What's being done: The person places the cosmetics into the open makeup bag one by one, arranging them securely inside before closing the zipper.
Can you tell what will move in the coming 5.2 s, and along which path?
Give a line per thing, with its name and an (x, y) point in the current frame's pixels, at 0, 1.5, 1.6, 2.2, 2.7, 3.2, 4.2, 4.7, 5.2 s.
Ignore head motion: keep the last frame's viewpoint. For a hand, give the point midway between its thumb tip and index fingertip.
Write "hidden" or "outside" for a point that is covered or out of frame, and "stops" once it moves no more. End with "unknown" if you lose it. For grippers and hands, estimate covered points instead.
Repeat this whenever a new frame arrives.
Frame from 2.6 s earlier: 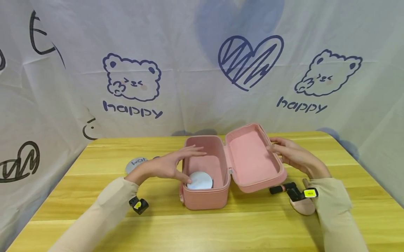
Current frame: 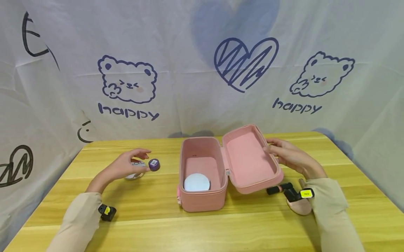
round mirrored silver compact: (134, 170) (134, 170) (134, 170) (135, 169) (133, 169) (131, 167) (146, 167) (154, 164) (162, 164)
left hand: (152, 159) (140, 161) (141, 163) (141, 167) (139, 166) (137, 164) (152, 166) (158, 164) (166, 164)

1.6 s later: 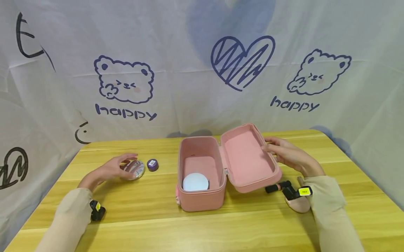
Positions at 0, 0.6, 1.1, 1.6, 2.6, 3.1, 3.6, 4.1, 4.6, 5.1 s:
round mirrored silver compact: (133, 169) (133, 170) (131, 169) (129, 167) (145, 168) (152, 165) (160, 164) (171, 169) (178, 170) (187, 170)
left hand: (139, 163) (139, 168) (137, 167) (136, 164) (150, 167) (157, 164) (165, 164) (174, 167) (181, 169) (190, 170)

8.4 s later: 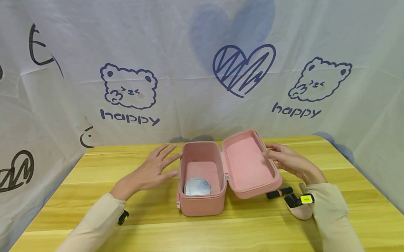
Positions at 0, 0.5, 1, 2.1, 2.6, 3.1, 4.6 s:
small purple jar: (154, 168) (154, 168) (154, 168) (155, 169) (155, 169) (156, 167) (164, 167)
left hand: (180, 161) (162, 149) (152, 145) (158, 164) (160, 162) (160, 161) (167, 159)

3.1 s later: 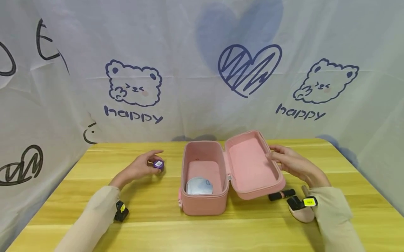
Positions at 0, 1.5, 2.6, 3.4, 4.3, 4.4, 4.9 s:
small purple jar: (158, 165) (167, 166) (176, 168) (189, 177) (187, 187) stops
left hand: (163, 159) (170, 157) (181, 160) (194, 170) (195, 164) (192, 159) (183, 157)

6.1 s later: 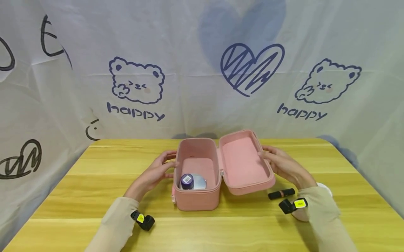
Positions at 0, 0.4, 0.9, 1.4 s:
right hand: (253, 149) (248, 149) (250, 146) (255, 139)

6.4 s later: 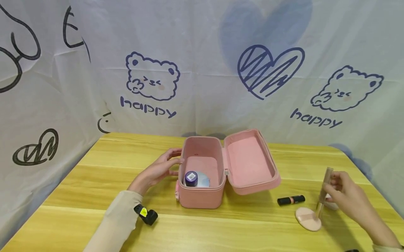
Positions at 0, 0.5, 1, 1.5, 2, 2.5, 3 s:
slim beige and gold cosmetic stick: (324, 192) (321, 179) (317, 174) (314, 168) (308, 156) (294, 151) (287, 147)
right hand: (319, 177) (317, 168) (313, 162) (308, 158) (303, 146) (290, 141) (283, 138)

